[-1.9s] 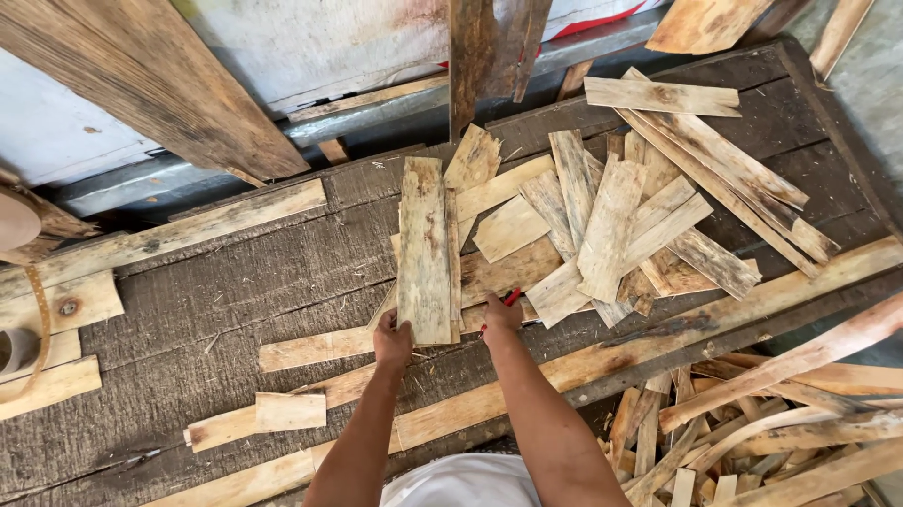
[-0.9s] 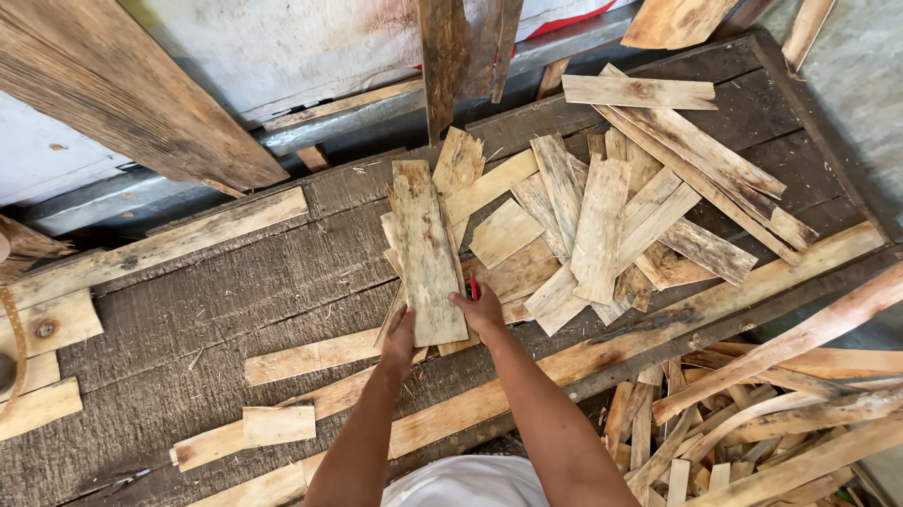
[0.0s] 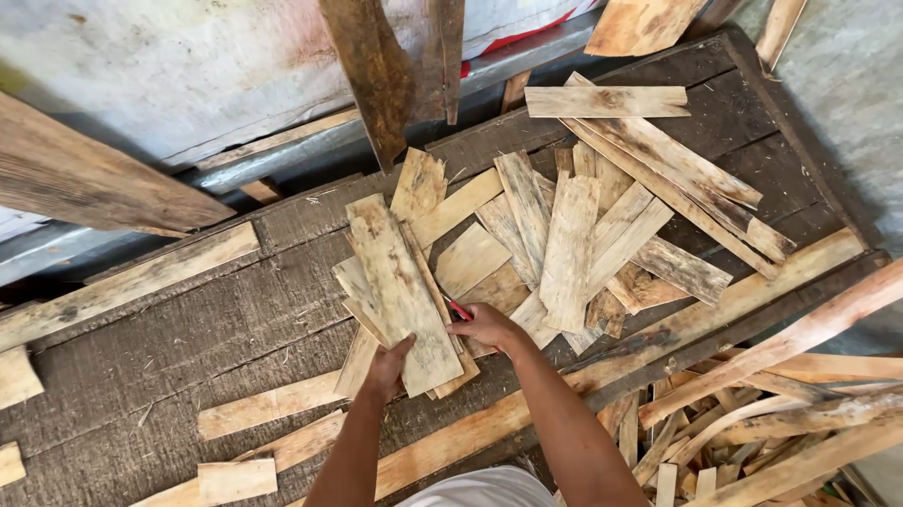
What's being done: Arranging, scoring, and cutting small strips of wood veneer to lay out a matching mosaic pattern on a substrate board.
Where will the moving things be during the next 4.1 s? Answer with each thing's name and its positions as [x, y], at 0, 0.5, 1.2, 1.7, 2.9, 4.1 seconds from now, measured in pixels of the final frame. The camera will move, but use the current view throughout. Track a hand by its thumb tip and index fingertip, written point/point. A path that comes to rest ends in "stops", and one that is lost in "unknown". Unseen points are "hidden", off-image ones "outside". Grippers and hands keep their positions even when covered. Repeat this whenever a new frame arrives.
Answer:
red utility knife: [459, 308] [541, 257] [540, 251] [550, 246] [493, 289] [474, 323]
stack of veneer strips: [402, 296] [392, 281] [428, 283] [428, 282] [296, 328] [296, 328]
wide tan veneer strip with dark streaks: [525, 206] [525, 206] [541, 200] [509, 195] [410, 320] [370, 332]
narrow pale veneer strip with grey streaks: hidden hidden hidden hidden [311, 306] [290, 374]
left hand: [416, 334]/[400, 337] [408, 328]/[403, 327] [429, 325]/[407, 336] [420, 322]/[411, 332] [402, 326]/[394, 321] [350, 352]/[350, 343]
right hand: [447, 327]/[450, 320] [521, 275]/[548, 250] [537, 271]/[551, 244] [549, 258]/[561, 245] [487, 299]/[497, 294] [451, 325]/[461, 324]

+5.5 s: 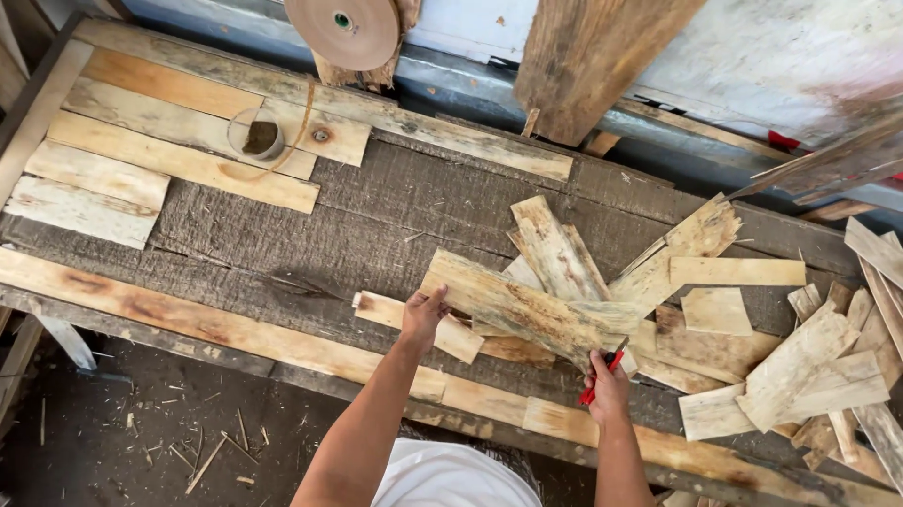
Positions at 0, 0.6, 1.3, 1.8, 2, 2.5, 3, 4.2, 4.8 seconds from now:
red utility knife: [605, 372] [544, 359] [516, 347] [521, 347] [523, 347] [548, 353] [544, 354] [441, 300] [383, 313]
wide tan veneer strip with dark streaks: [519, 310] [458, 286] [431, 276] [434, 288] [436, 286] [387, 282] [391, 291] [315, 260] [304, 257]
narrow pale veneer strip with grey streaks: [590, 318] [566, 313] [571, 318] [567, 315] [571, 313] [562, 312] [565, 316] [432, 285] [435, 274]
left hand: [443, 285]/[444, 291] [422, 282]/[422, 289] [410, 290]/[415, 294] [435, 302]/[434, 309] [445, 302]/[441, 311] [431, 298]/[432, 308] [430, 311]/[431, 322] [340, 280]/[344, 297] [300, 262]/[304, 275]
right hand: [596, 350]/[597, 352] [534, 339]/[541, 343] [508, 328]/[505, 332] [511, 331]/[513, 337] [512, 330]/[512, 336] [542, 329]/[537, 342] [542, 326]/[539, 334] [429, 289]/[434, 284] [371, 296]/[376, 299]

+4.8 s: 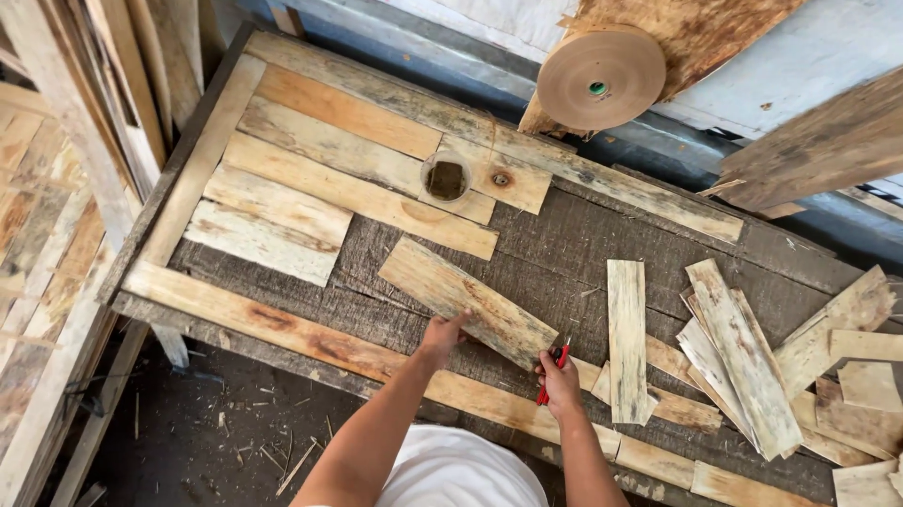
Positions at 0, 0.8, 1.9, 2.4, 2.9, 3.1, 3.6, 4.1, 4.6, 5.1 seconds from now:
red utility knife: [556, 369] [535, 362] [400, 310] [410, 306] [365, 264] [363, 263] [369, 268] [372, 283] [407, 285] [419, 297]
wide tan veneer strip with dark streaks: [468, 304] [444, 312] [297, 279] [309, 281] [306, 279] [303, 281] [308, 287] [312, 288] [311, 286] [320, 287]
whitish veneer strip with brown speckles: [261, 242] [261, 242] [261, 242] [261, 242] [270, 237] [269, 237] [269, 243] [275, 239] [309, 245] [351, 210]
left hand: [471, 312]/[469, 324] [398, 306]/[404, 310] [231, 278]/[217, 276] [242, 281]/[214, 256] [241, 288]/[220, 256] [241, 287]/[221, 253] [249, 290]/[228, 250] [252, 286]/[228, 253] [251, 286]/[228, 255] [243, 279]/[228, 254]
right hand: [542, 351]/[544, 353] [519, 349]/[521, 353] [387, 304]/[390, 307] [396, 303]/[403, 309] [354, 264]/[366, 258] [352, 263]/[364, 260] [353, 271]/[358, 276] [359, 273]/[363, 275] [399, 268]/[401, 268] [410, 294]/[413, 289]

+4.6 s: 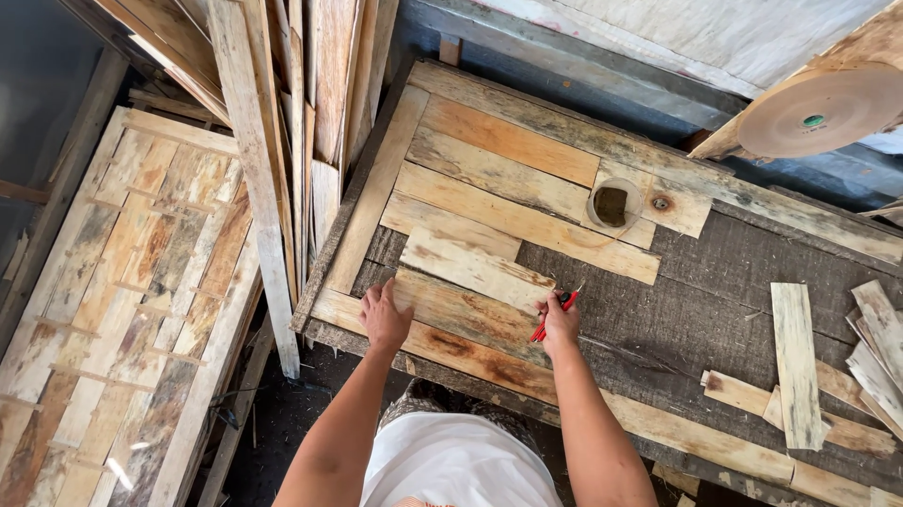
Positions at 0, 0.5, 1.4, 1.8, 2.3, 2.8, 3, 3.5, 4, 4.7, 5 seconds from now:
red utility knife: [560, 310] [573, 321] [547, 326] [545, 323] [541, 319] [543, 319] [541, 319] [541, 319] [546, 322] [568, 322] [551, 311]
wide tan veneer strip with dark streaks: [473, 311] [476, 312] [446, 304] stops
whitish veneer strip with brown speckles: [477, 272] [522, 237] stops
left hand: [414, 312]/[389, 280] [404, 304]/[386, 279] [429, 315]/[416, 281] [429, 314]/[416, 281] [439, 327]/[422, 280] [429, 310]/[407, 271] [415, 302]/[374, 266] [416, 303]/[375, 266] [423, 307]/[404, 268] [444, 314]/[416, 277] [445, 312]/[418, 275]
right hand: [551, 292]/[552, 292] [564, 318]/[565, 313] [534, 321]/[534, 314] [533, 319]/[531, 312] [531, 319]/[534, 307] [530, 319]/[531, 310] [530, 319]/[531, 309] [529, 318]/[532, 308] [533, 321]/[533, 310] [558, 325]/[566, 316] [544, 314]/[550, 305]

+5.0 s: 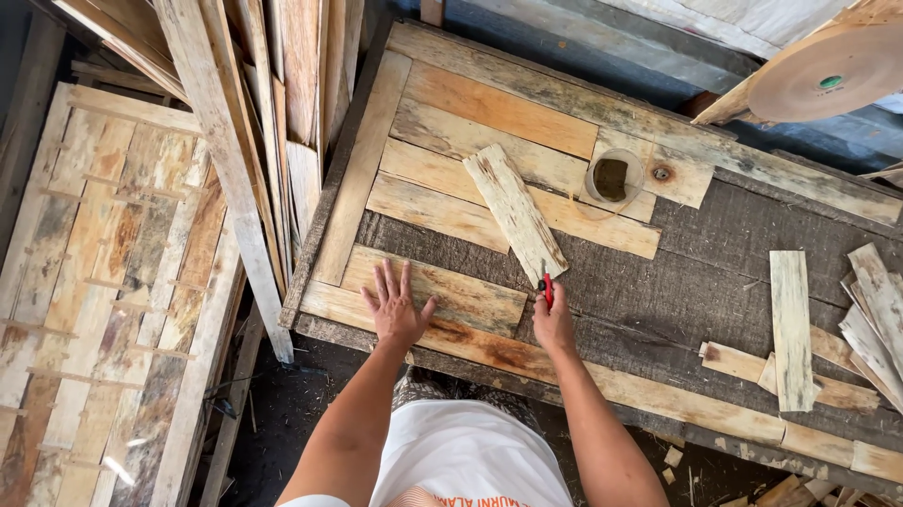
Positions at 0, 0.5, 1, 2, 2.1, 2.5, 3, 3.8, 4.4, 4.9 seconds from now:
red utility knife: [546, 290] [555, 281] [554, 280] [556, 335] [556, 339] [550, 340] [522, 320] [542, 328] [521, 318] [521, 313]
left hand: [437, 297]/[406, 259] [408, 286]/[408, 272] [434, 292]/[404, 270] [488, 327]/[492, 293] [495, 329]/[493, 292] [492, 324]/[495, 291] stops
right hand: [539, 294]/[544, 284] [548, 281]/[551, 270] [548, 282]/[553, 268] [548, 341]/[555, 328] [549, 346]/[555, 332] [541, 352]/[554, 333] [513, 339]/[538, 309] [533, 339]/[554, 319] [513, 336]/[537, 308] [509, 336]/[536, 304]

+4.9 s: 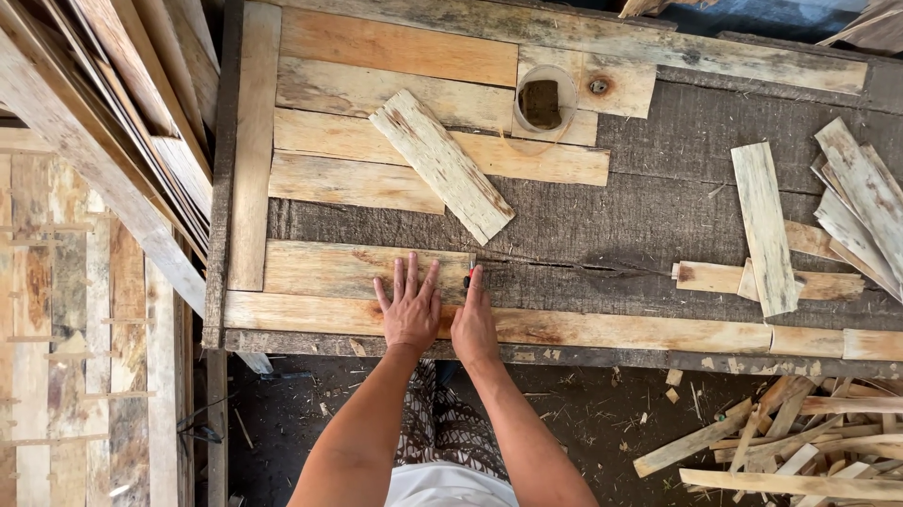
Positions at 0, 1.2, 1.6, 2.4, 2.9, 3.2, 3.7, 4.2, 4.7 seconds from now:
red utility knife: [470, 279] [468, 305] [468, 326] [473, 282] [474, 280] [472, 280] [472, 293] [471, 316] [472, 325]
right hand: [462, 305]/[483, 266] [459, 335]/[480, 293] [463, 356]/[484, 311] [471, 309]/[488, 270] [470, 305]/[487, 264] [469, 305]/[485, 264] [468, 317]/[485, 278] [469, 343]/[484, 299] [473, 353]/[488, 313]

